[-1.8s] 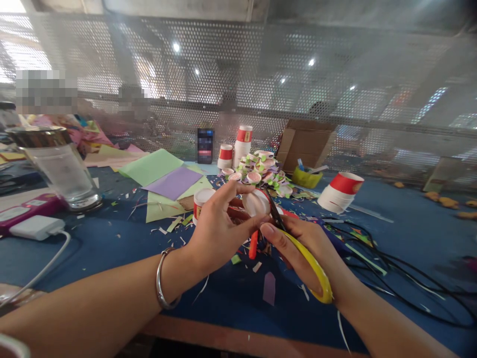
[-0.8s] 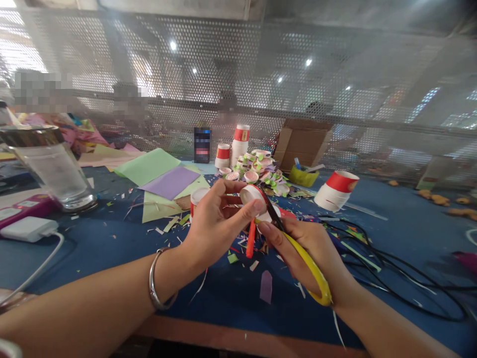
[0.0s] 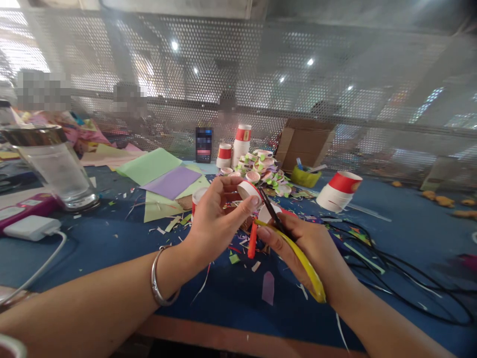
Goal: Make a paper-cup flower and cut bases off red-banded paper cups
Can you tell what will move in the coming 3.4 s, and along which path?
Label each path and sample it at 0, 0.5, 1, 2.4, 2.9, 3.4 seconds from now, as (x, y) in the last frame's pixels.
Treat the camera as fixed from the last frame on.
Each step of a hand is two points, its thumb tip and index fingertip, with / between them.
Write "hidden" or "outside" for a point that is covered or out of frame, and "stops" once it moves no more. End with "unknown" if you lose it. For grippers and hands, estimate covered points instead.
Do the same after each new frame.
scissors with yellow and red handles: (289, 243) (290, 245) (291, 246) (290, 238) (290, 234) (292, 233)
left hand: (259, 197)/(244, 184) (267, 203)/(249, 192) (267, 204)/(248, 194) (253, 216)/(245, 185) (246, 209)/(245, 186) (240, 200)/(245, 182)
right hand: (253, 230)/(263, 238) (252, 231)/(258, 238) (254, 228)/(261, 243) (255, 223)/(267, 236) (258, 220)/(273, 232) (259, 217)/(270, 229)

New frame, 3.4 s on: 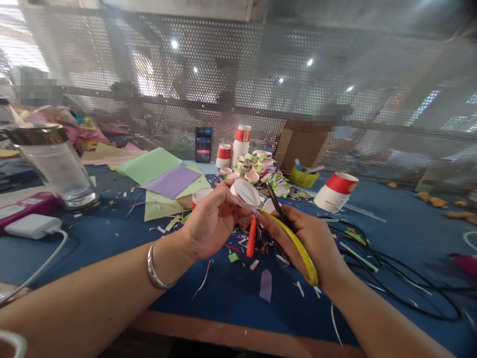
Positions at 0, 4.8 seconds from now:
white paper cup base: (245, 194) (289, 282)
scissors with yellow and red handles: (289, 233) (313, 260)
left hand: (240, 200)/(244, 183) (291, 309)/(298, 280)
right hand: (258, 217)/(269, 229) (316, 264)/(316, 255)

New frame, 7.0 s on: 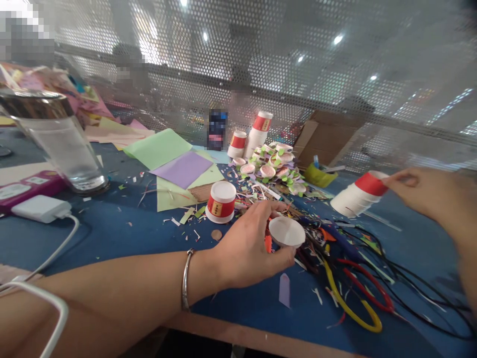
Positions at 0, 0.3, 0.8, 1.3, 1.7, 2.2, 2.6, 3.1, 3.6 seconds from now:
white paper cup base: (286, 233) (285, 230) (287, 227) (287, 228) (274, 213) (272, 217) (273, 217) (275, 217) (270, 215)
scissors with yellow and red handles: (344, 278) (344, 278) (344, 278) (344, 278) (344, 278) (344, 278) (344, 278) (358, 284) (385, 279)
left hand: (292, 250)/(287, 214) (288, 247)/(285, 213) (291, 246)/(287, 206) (304, 255)/(286, 218) (289, 233)/(273, 200) (288, 236)/(272, 206) (287, 239)/(271, 206) (292, 236)/(272, 206) (288, 236)/(275, 204)
right hand: (383, 178)/(390, 185) (323, 193)/(326, 200) (288, 220)/(294, 228) (296, 220)/(299, 228) (317, 245)/(322, 254) (334, 272)/(332, 266) (338, 275)/(336, 271) (351, 280)/(350, 268) (362, 263)/(360, 265)

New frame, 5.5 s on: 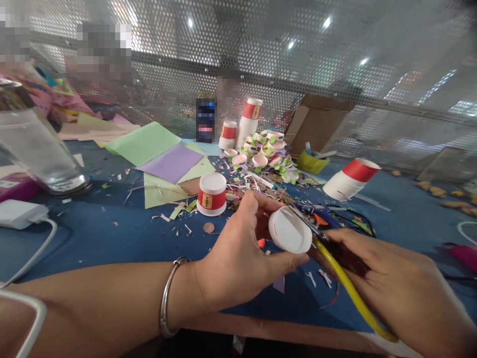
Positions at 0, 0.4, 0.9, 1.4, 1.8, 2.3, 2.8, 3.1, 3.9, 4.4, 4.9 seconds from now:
white paper cup base: (290, 230) (291, 223) (295, 226) (300, 238) (298, 230) (301, 238) (303, 237) (300, 231) (301, 234) (302, 235) (301, 230)
scissors with yellow and red handles: hidden (338, 260) (341, 261) (344, 264) (344, 263) (345, 265) (348, 262) (345, 259) (347, 261) (349, 261) (342, 256)
left hand: (319, 263)/(282, 218) (321, 256)/(278, 212) (325, 267)/(282, 215) (326, 293)/(288, 225) (326, 269)/(285, 220) (325, 291)/(285, 226) (327, 278)/(291, 226) (320, 258)/(294, 222) (314, 254)/(301, 231) (314, 256)/(307, 228) (318, 259)/(293, 227)

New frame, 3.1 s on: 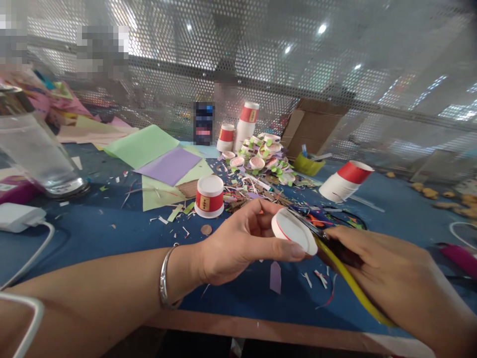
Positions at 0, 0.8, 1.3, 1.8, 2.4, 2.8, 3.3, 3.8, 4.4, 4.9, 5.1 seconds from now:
left hand: (312, 258)/(288, 223) (306, 254)/(295, 232) (306, 256)/(301, 229) (310, 259)/(288, 229) (305, 247)/(294, 217) (301, 244)/(291, 223) (297, 238)/(298, 225) (296, 247)/(297, 227) (289, 231)/(290, 223) (292, 239)/(288, 227) (289, 234)/(293, 229)
right hand: (328, 248)/(323, 252) (336, 251)/(334, 261) (335, 250)/(328, 251) (318, 245)/(322, 251) (326, 243)/(328, 253) (323, 244)/(324, 250) (330, 247)/(328, 254) (329, 247)/(321, 245) (333, 246)/(327, 252) (327, 245)/(324, 249) (332, 236)/(327, 252)

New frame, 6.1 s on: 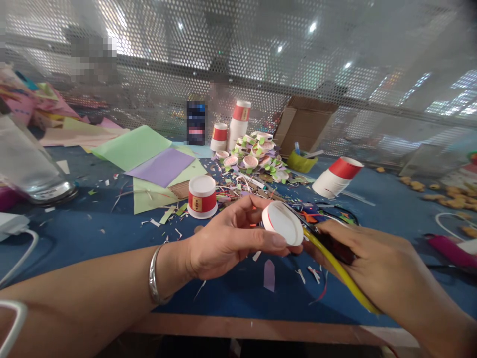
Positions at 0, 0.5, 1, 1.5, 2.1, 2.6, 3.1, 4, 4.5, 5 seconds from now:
white paper cup base: (282, 223) (283, 228) (287, 232) (287, 231) (290, 239) (282, 227) (288, 241) (285, 221) (274, 213) (273, 206)
scissors with yellow and red handles: (325, 251) (323, 251) (328, 255) (327, 254) (331, 259) (324, 254) (328, 261) (325, 251) (310, 236) (309, 228)
left hand: (292, 243)/(282, 218) (289, 247)/(281, 219) (286, 247)/(287, 227) (282, 238)/(288, 227) (285, 240)/(299, 238) (303, 251)/(283, 220) (307, 264)/(287, 235) (296, 235)/(293, 226) (279, 225)/(284, 212) (278, 217)/(284, 205)
right hand: (308, 241)/(312, 244) (304, 241)/(302, 235) (317, 241)/(325, 253) (308, 243)/(312, 245) (316, 250)/(316, 248) (308, 244)/(317, 252) (304, 250)/(310, 251) (303, 241)/(314, 251) (289, 231)/(301, 237) (291, 219)/(308, 234)

